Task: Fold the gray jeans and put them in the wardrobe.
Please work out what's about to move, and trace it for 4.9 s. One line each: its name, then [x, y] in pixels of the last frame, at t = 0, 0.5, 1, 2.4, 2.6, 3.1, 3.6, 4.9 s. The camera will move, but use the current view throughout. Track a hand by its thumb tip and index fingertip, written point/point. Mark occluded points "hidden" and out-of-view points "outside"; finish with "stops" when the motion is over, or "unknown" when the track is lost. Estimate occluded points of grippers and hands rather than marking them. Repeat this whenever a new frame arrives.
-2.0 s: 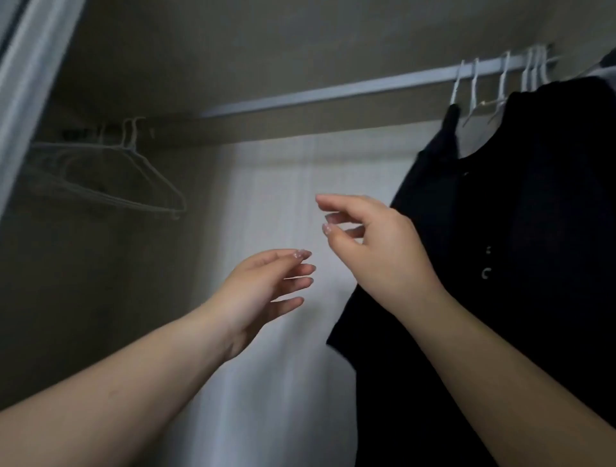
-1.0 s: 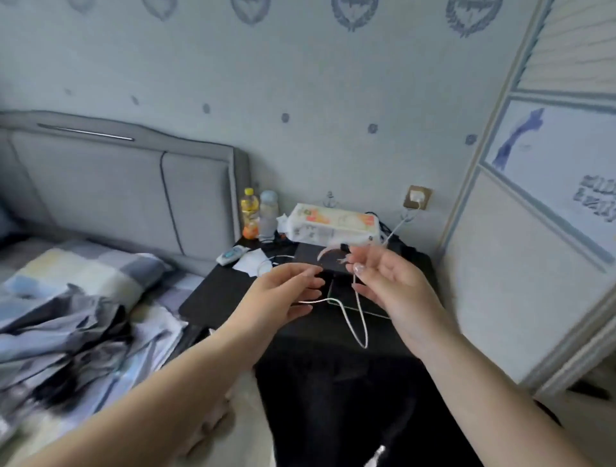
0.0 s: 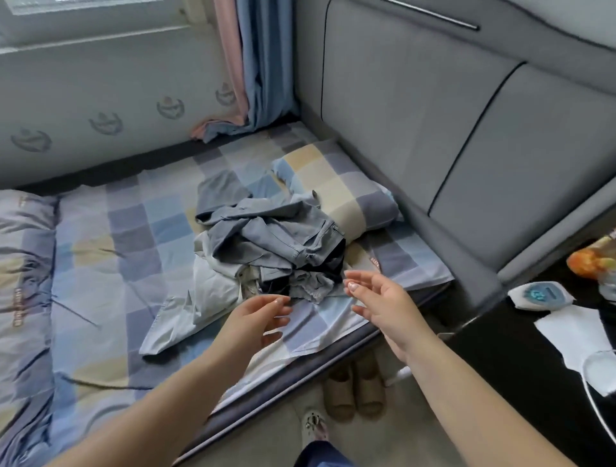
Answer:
gray jeans: [269, 231] [269, 231] [269, 231] [253, 190] [240, 175] [148, 136] [35, 154] outside
left hand: [281, 298]/[290, 299] [295, 261]/[299, 263] [304, 264]/[304, 253] [158, 173]/[161, 165] [93, 114]/[103, 111] outside outside unknown
right hand: [349, 284]/[343, 274] [347, 247]/[344, 242] [320, 257]/[326, 255] [242, 73]/[230, 77] [245, 44]/[237, 57] [238, 29]/[260, 50] outside unknown

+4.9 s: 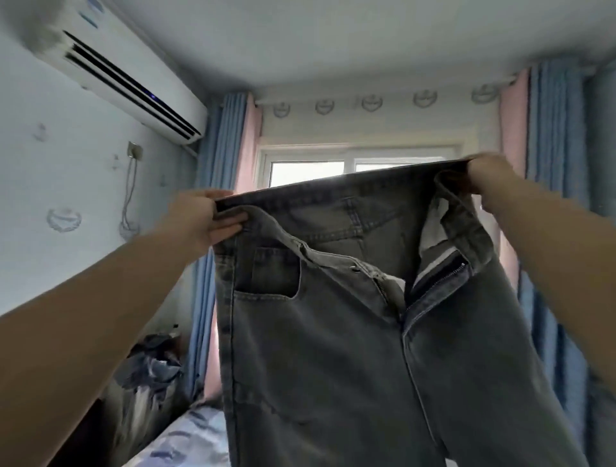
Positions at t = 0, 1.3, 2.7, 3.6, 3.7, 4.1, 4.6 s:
gray jeans: [385, 347] outside outside outside outside outside outside
left hand: [212, 213]/[231, 196] outside outside outside outside outside outside
right hand: [464, 170]/[453, 165] outside outside outside outside outside unknown

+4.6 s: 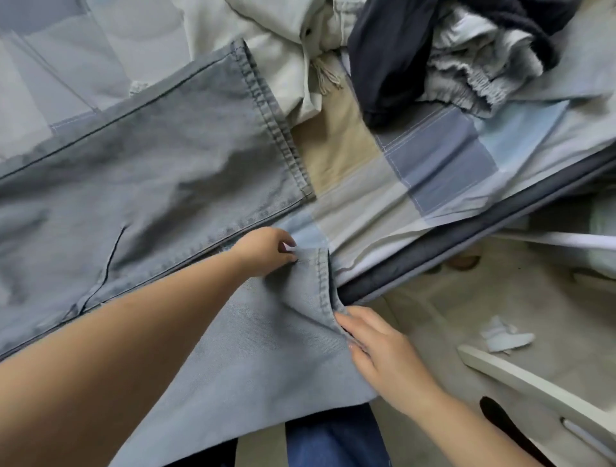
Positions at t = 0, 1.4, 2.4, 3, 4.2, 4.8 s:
gray jeans: [135, 260] [40, 335] outside outside outside outside
left hand: [296, 254]/[294, 244] [94, 382]/[97, 368] outside outside outside outside
right hand: [351, 342]/[326, 315] [217, 375]/[211, 371] outside outside outside [45, 315]/[26, 309]

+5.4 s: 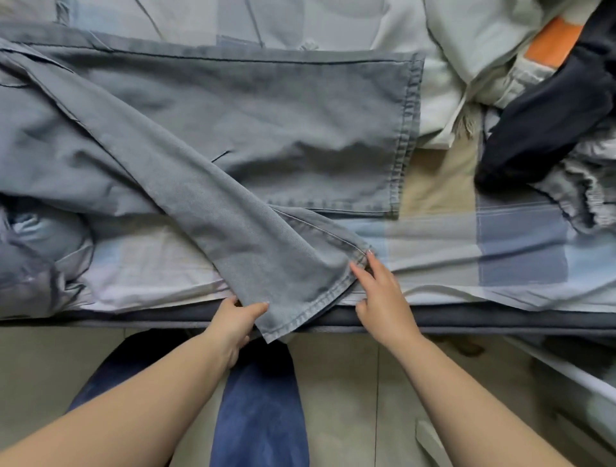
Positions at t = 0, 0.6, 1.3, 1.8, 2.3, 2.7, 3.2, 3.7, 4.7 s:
gray jeans: [164, 144] [151, 161] [199, 116] [184, 157] [193, 151] [193, 151] [166, 154] [127, 150] [118, 186]
left hand: [268, 301]/[264, 295] [321, 129]/[319, 130] [346, 94]/[350, 99] [248, 252]/[250, 256] [168, 226]/[173, 228] outside outside outside outside
right hand: [367, 299]/[351, 259] [366, 256]/[365, 248] [394, 196]/[396, 205] [409, 203]/[419, 202] [215, 221]/[231, 223] [28, 175]/[36, 182] outside outside outside

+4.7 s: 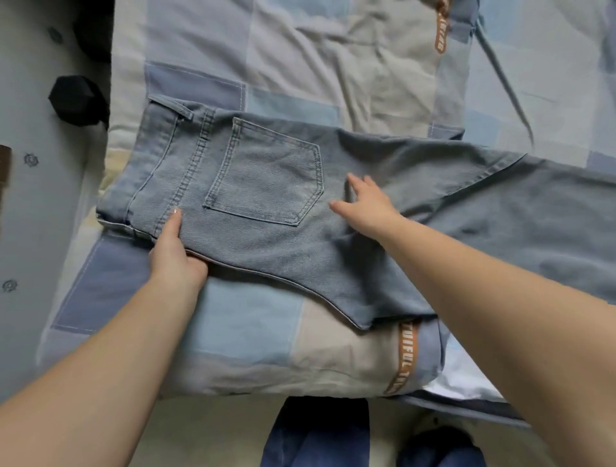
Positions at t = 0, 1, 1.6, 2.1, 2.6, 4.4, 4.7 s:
gray jeans: [356, 236] [471, 226] outside outside outside outside outside
left hand: [189, 206]/[189, 204] [607, 335]/outside outside outside [494, 241]/[462, 221] outside outside
right hand: [330, 200]/[349, 173] outside outside outside outside outside outside

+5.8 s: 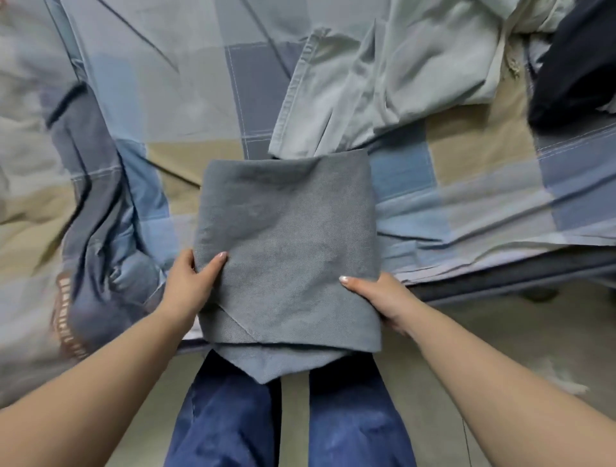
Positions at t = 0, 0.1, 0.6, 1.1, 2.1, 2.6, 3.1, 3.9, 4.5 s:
gray jeans: [289, 258] [285, 265] [276, 267] [276, 267] [284, 260] [280, 288] outside hidden hidden
left hand: [225, 252]/[216, 251] [221, 270]/[208, 260] [274, 217]/[258, 168] [268, 272]/[253, 229] [226, 249]/[223, 240] [226, 272]/[221, 257] outside/[227, 425] unknown
right hand: [339, 282]/[339, 277] [337, 289]/[341, 280] [300, 207]/[309, 160] [302, 296]/[295, 253] [346, 240]/[346, 239] [334, 294]/[332, 280] outside unknown

